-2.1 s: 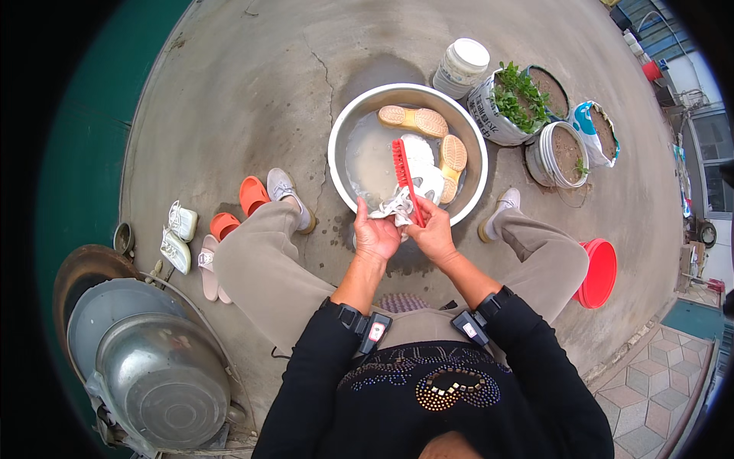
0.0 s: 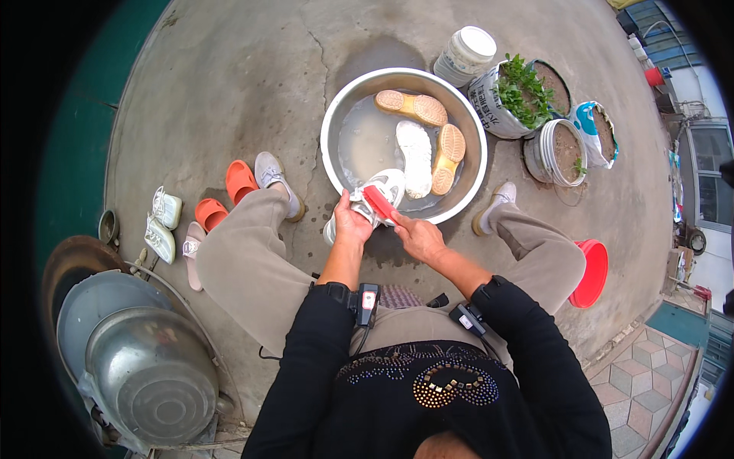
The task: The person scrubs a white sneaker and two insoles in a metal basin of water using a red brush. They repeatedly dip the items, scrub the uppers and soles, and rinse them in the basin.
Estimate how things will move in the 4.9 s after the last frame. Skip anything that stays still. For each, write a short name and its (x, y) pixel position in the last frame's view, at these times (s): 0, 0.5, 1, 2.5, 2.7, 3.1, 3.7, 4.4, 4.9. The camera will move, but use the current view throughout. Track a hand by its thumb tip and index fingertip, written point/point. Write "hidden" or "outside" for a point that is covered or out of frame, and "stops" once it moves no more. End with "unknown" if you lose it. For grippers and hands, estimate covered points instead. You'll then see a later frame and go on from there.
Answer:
red scrub brush: (383, 208) (416, 178) (512, 97) (512, 99) (512, 97) (506, 90) (422, 181) (395, 222) (408, 181)
white and grey sneaker: (367, 203) (369, 206) (365, 155) (374, 161) (377, 164) (374, 174) (388, 190) (377, 211) (379, 213)
left hand: (344, 188)/(365, 186) (388, 218)/(379, 202) (358, 147)/(361, 146) (370, 154)/(373, 159) (383, 162)/(378, 169) (376, 172)/(374, 174) (393, 196)/(394, 179) (379, 220)/(381, 204) (378, 229)/(381, 208)
right hand: (401, 223)/(398, 210) (426, 195)/(423, 185) (519, 125)/(509, 111) (532, 133)/(522, 118) (531, 133)/(521, 117) (520, 129)/(514, 111) (438, 199)/(429, 190) (410, 243)/(403, 230) (415, 192)/(412, 187)

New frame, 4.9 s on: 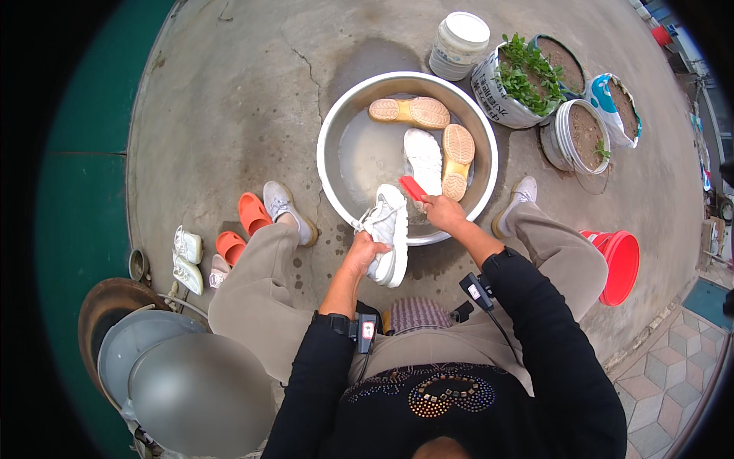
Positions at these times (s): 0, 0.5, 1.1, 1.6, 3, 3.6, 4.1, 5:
red scrub brush: (416, 193) (387, 180) (401, 195) (411, 209) (407, 208) (427, 196) (441, 195) (425, 203)
white and grey sneaker: (388, 232) (372, 222) (385, 219) (385, 212) (383, 215) (371, 210) stops
left hand: (388, 249)/(390, 226) (381, 251)/(384, 237) (383, 221)/(386, 236) (371, 213)/(377, 209) (392, 211)/(397, 200) (395, 213)/(397, 203) (393, 214)/(396, 201) (402, 219)/(402, 213)
right hand: (424, 204)/(422, 198) (397, 209)/(395, 187) (415, 215)/(413, 201) (424, 233)/(421, 218) (424, 235)/(421, 217) (437, 224)/(437, 207) (448, 221)/(449, 205) (442, 229)/(440, 212)

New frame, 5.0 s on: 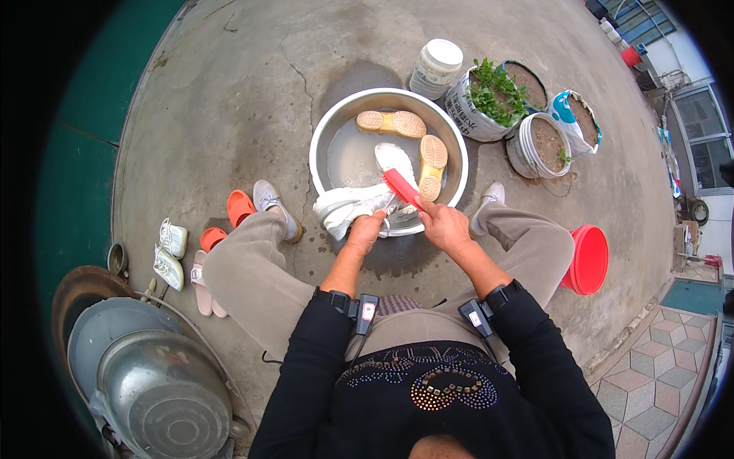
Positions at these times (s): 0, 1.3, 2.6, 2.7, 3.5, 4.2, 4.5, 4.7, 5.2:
red scrub brush: (406, 192) (428, 162) (423, 172) (417, 187) (394, 181) (424, 179) (401, 171) (409, 169) (415, 199)
white and grey sneaker: (358, 205) (396, 193) (383, 192) (384, 194) (377, 195) (368, 188) (362, 185) (368, 191) (359, 194)
left hand: (384, 210)/(383, 208) (362, 189)/(382, 184) (368, 185)/(384, 177) (369, 186)/(385, 179) (356, 182)/(374, 176) unknown
right hand: (421, 214)/(419, 200) (421, 192)/(427, 174) (434, 207)/(434, 182) (426, 219)/(423, 196) (411, 214)/(405, 191) (421, 217)/(430, 188) (398, 200)/(396, 186) (402, 196)/(403, 182) (434, 231)/(429, 210)

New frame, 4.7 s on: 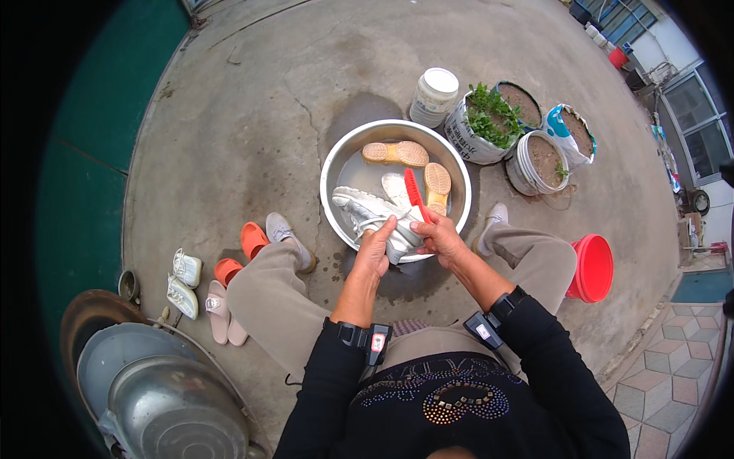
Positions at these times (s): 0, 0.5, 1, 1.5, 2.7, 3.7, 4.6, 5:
red scrub brush: (416, 197) (424, 226) (407, 229) (420, 212) (447, 230) (464, 136) (461, 133) (470, 136)
white and grey sneaker: (380, 220) (370, 224) (358, 224) (385, 221) (385, 220) (366, 181) (380, 173) (380, 173)
left hand: (389, 214)/(394, 211) (374, 211)/(386, 212) (359, 211)/(370, 209) (364, 210)/(379, 201) (361, 211)/(371, 208) (372, 234)/(362, 216) (413, 219)/(392, 202) (408, 228)/(390, 203)
right hand: (411, 224)/(412, 210) (444, 255)/(437, 235) (432, 254)/(426, 236) (434, 245)/(430, 224) (465, 253)/(462, 239) (483, 165)/(478, 142) (478, 162)/(475, 140) (491, 169)/(487, 142)

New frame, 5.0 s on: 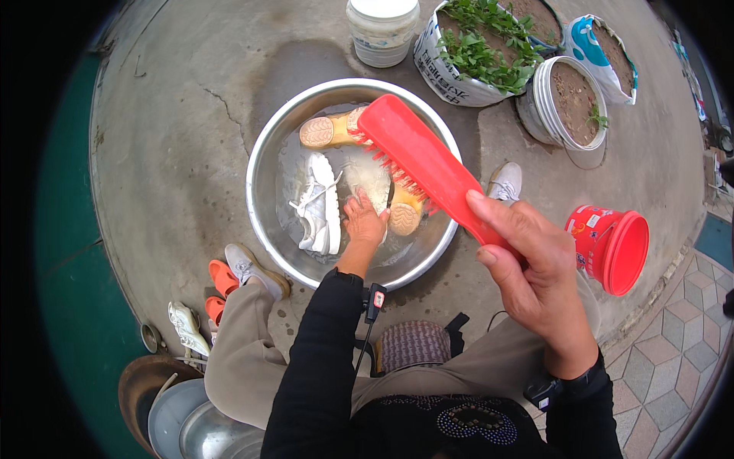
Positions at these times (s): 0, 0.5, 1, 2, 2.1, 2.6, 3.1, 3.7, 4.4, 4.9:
red scrub brush: (434, 170) (436, 171) (403, 212) (328, 312) (328, 264) (338, 246) (347, 243) (362, 215) (420, 213) (403, 205)
white and grey sneaker: (368, 187) (362, 198) (322, 236) (329, 325) (332, 323) (331, 313) (323, 307) (328, 337) (365, 296) (359, 294)
left hand: (386, 215)/(357, 188) (371, 238)/(344, 201) (337, 260)/(294, 221) (324, 329)/(321, 290) (327, 333)/(327, 296) (306, 331)/(319, 294) (286, 323)/(310, 291) (282, 347)/(318, 310) (311, 293)/(316, 283) (342, 298)/(346, 288)
right hand: (481, 251)/(475, 196) (478, 243)/(473, 198) (439, 251)/(428, 220) (370, 329)/(356, 309) (365, 296)/(355, 271) (364, 286)/(354, 262) (375, 277)/(369, 250) (378, 249)/(382, 211) (402, 254)/(399, 235) (388, 256)/(394, 217)

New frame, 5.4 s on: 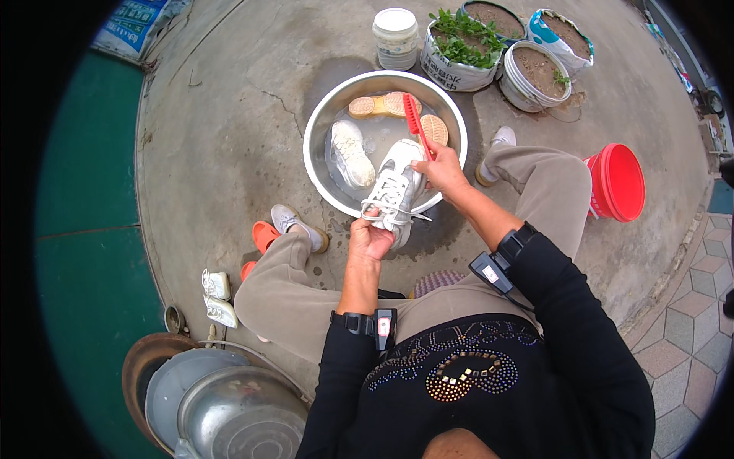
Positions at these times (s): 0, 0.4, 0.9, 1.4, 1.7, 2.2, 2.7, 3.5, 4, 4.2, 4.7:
red scrub brush: (416, 125) (421, 115) (408, 123) (385, 187) (377, 195) (376, 187) (364, 161) (390, 225) (391, 170) (396, 155) (373, 181)
white and grey sneaker: (395, 192) (400, 185) (392, 192) (381, 202) (369, 205) (367, 202) (369, 202) (333, 198) (351, 198) (360, 197) (369, 203)
left hand: (377, 208)/(382, 193) (384, 219)/(388, 190) (382, 198)/(381, 184) (358, 193)/(373, 184) (348, 196)/(363, 184) (338, 195)/(354, 181) (337, 194)/(355, 179) (306, 206)/(320, 185) (320, 199)/(338, 181) (353, 189)/(364, 178) (352, 191)/(365, 178)
right hand: (411, 166)/(413, 142) (413, 156)/(415, 141) (407, 153)/(416, 131) (408, 212)/(400, 192) (399, 213)/(393, 195) (399, 209)/(393, 191) (387, 185)/(383, 171) (423, 242)/(409, 223) (387, 216)/(399, 176) (395, 200)/(407, 163) (405, 211)/(396, 181)

